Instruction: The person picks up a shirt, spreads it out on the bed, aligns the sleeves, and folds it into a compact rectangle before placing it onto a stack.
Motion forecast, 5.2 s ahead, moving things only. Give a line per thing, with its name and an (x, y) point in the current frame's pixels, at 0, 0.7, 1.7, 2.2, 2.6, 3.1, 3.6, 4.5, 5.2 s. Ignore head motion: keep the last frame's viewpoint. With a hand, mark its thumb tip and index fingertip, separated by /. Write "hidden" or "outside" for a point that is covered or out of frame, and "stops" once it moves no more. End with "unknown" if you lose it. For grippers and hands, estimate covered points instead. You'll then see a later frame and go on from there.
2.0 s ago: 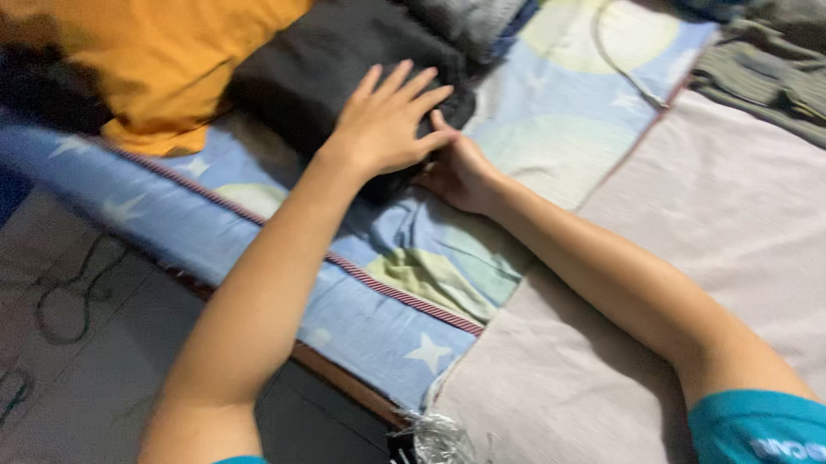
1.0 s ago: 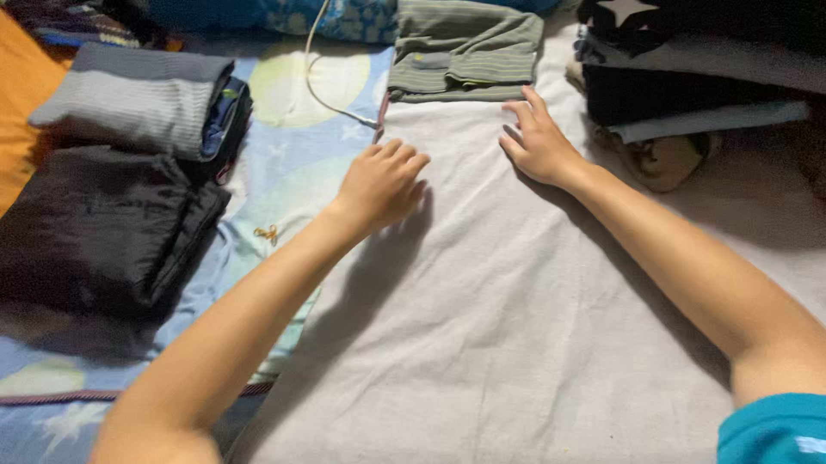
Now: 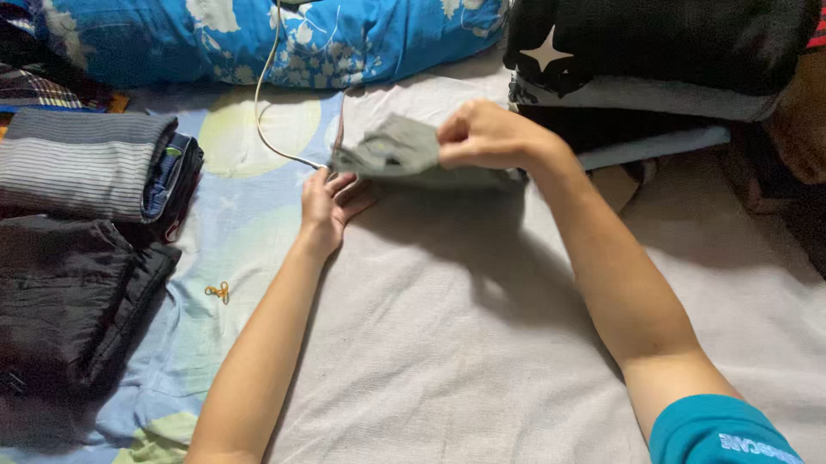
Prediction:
gray-green striped polo shirt: (419, 161) (436, 240) (404, 203) (401, 215) (416, 207) (410, 201) (396, 207) (414, 285) (415, 262)
left hand: (323, 166)/(333, 166) (353, 235)/(361, 201) (318, 197)/(329, 158) (332, 192)/(338, 177) (347, 186)/(333, 172) (345, 204)/(339, 184) (341, 205)/(336, 186) (396, 233)/(388, 215) (421, 262)/(427, 227)
right hand: (449, 145)/(454, 153) (462, 208)/(469, 176) (450, 172)/(447, 141) (443, 181)/(473, 162) (449, 173)/(470, 152) (485, 178)/(490, 160) (449, 219)/(442, 203) (432, 223)/(435, 213) (460, 243)/(461, 234)

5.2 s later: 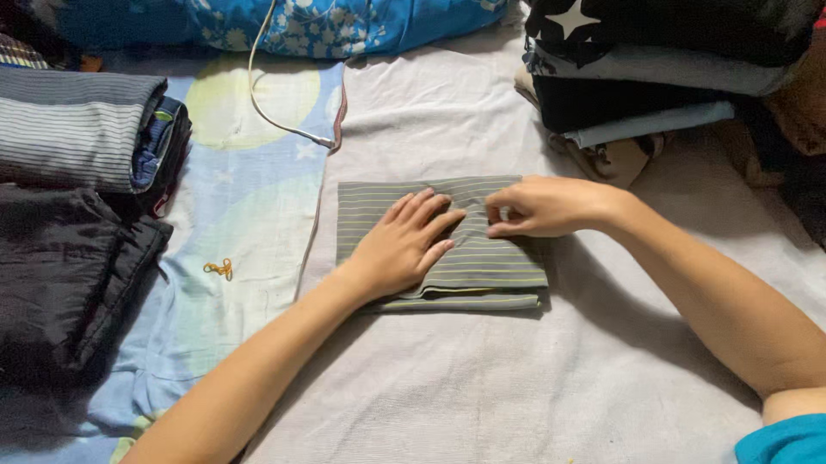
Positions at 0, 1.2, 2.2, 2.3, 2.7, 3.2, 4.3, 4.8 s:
gray-green striped polo shirt: (445, 245) (443, 237) (445, 246) (444, 247) (436, 252) (433, 247) (426, 215) (431, 203)
left hand: (451, 245)/(456, 209) (469, 295)/(466, 255) (416, 276)/(429, 247) (386, 272)/(400, 247) (358, 297)/(370, 278) (332, 297)/(339, 276) (360, 140)/(340, 108) (415, 206)/(405, 170)
right hand: (488, 226)/(486, 217) (537, 251)/(529, 249) (503, 241)/(497, 231) (498, 266)/(502, 257) (542, 274)/(528, 261) (528, 246)/(501, 234) (512, 121)/(513, 76) (449, 218)/(445, 179)

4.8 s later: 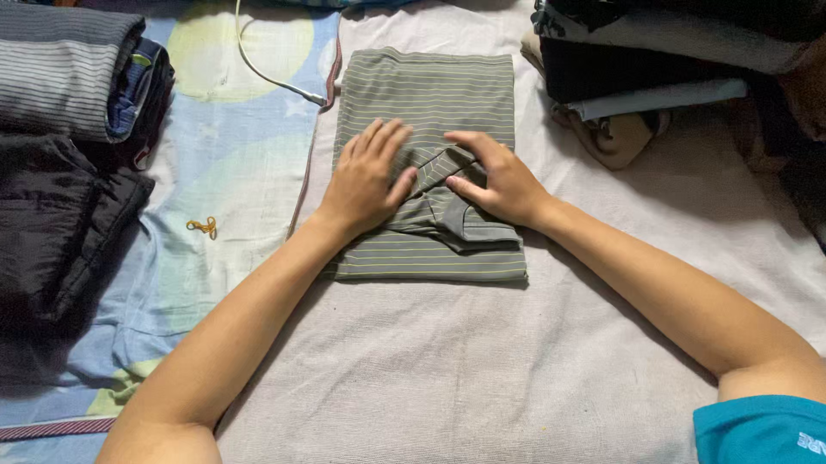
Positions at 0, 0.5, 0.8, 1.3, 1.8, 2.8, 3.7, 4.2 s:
gray-green striped polo shirt: (430, 168) (421, 175) (423, 175) (423, 172) (417, 238) (413, 250) (420, 202) (384, 208)
left hand: (414, 169)/(405, 131) (408, 163)/(401, 155) (421, 181)/(411, 162) (375, 134)/(377, 135) (339, 127)/(341, 120) (352, 173)/(331, 135) (280, 63)/(282, 16) (240, 46)/(214, 52)
right hand: (448, 183)/(445, 143) (454, 179)/(454, 146) (456, 177)/(453, 142) (451, 170)/(448, 144) (470, 183)/(490, 192) (486, 237)/(499, 244) (527, 89)/(542, 72) (495, 252)/(451, 251)

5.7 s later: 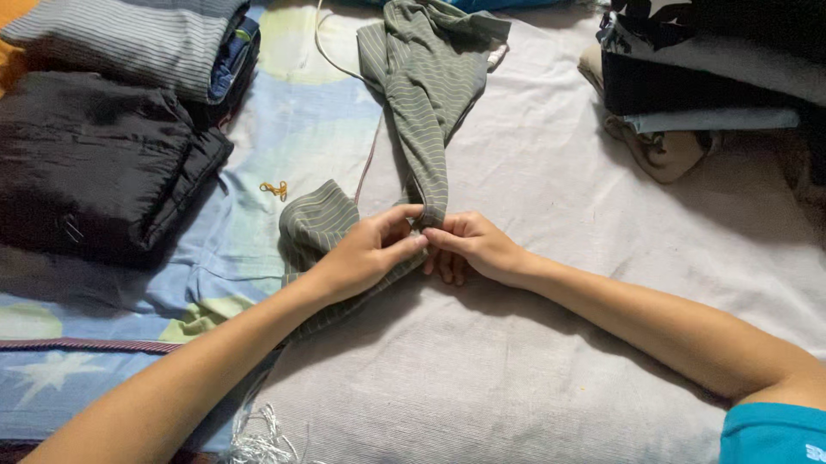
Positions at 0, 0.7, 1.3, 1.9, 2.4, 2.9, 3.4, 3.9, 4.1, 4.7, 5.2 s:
gray-green striped polo shirt: (419, 155) (421, 156) (434, 153) (480, 272) (492, 243) (468, 252) (475, 251) (473, 249) (474, 245) (493, 255) (464, 235)
left hand: (420, 250)/(425, 217) (321, 156)/(330, 141) (305, 161)/(321, 154) (219, 198)/(237, 190) (479, 160)/(454, 151) (383, 76)/(385, 91) (379, 104)/(381, 113) (380, 55)/(399, 62) (304, 31)/(303, 27) (379, 86)/(392, 99) (239, 19)/(253, 12)
right hand: (429, 232)/(426, 250) (533, 134)/(527, 147) (559, 125)/(553, 104) (699, 345)/(675, 308) (474, 153)/(485, 143) (539, 83)/(520, 96) (521, 107)/(511, 112) (517, 97)/(505, 127) (536, 76)/(517, 100) (616, 131)/(591, 149) (580, 57)/(553, 62)

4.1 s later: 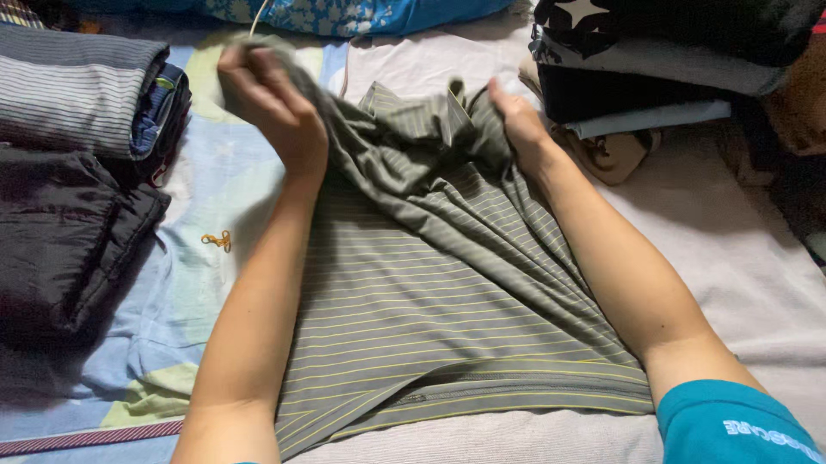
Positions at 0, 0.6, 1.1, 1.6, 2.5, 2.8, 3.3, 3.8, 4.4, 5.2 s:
gray-green striped polo shirt: (445, 264) (457, 279) (437, 253) (443, 275) (449, 273) (446, 266) (447, 280) (446, 267) (438, 269) (445, 274)
left hand: (244, 74)/(243, 69) (318, 127)/(335, 137) (181, 64)/(197, 55) (394, 183)/(394, 177) (423, 131)/(416, 118) (282, 66)/(247, 54) (436, 166)/(431, 151) (306, 89)/(301, 100) (271, 61)/(300, 60) (391, 107)/(404, 121)
right hand: (486, 91)/(472, 116) (564, 143)/(543, 162) (528, 68)/(503, 74) (469, 183)/(454, 179) (444, 122)/(441, 115) (514, 76)/(501, 82) (454, 131)/(446, 127) (518, 77)/(499, 90) (520, 69)/(489, 78) (450, 131)/(449, 115)

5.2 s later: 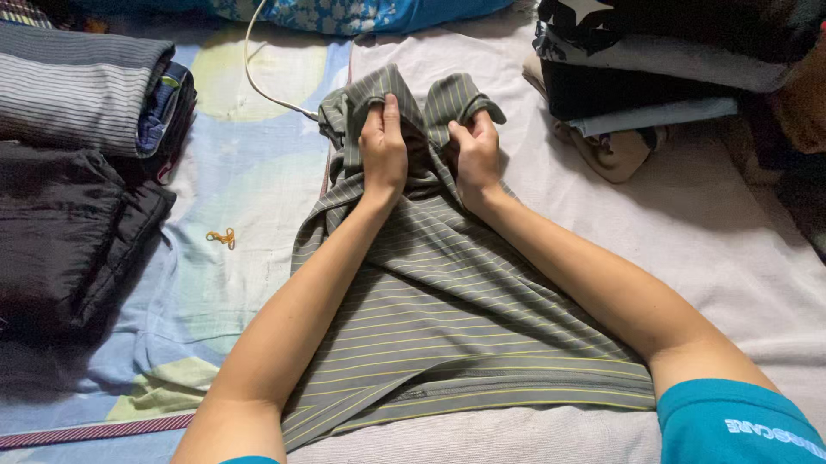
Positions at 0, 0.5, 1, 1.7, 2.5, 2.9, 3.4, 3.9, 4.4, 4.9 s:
left hand: (390, 98)/(403, 113) (404, 91)/(414, 115) (420, 116)/(418, 109) (427, 124)/(418, 113) (427, 101)/(431, 119) (425, 104)/(428, 97) (438, 116)/(427, 99) (446, 123)/(445, 111) (455, 140)/(446, 142) (447, 132)/(450, 119)
right hand: (451, 123)/(450, 106) (452, 120)/(446, 103) (433, 139)/(432, 78) (453, 111)/(439, 82) (440, 114)/(445, 97) (444, 118)/(445, 105) (446, 122)/(441, 98) (458, 132)/(458, 113) (461, 149)/(452, 133) (517, 121)/(506, 82)

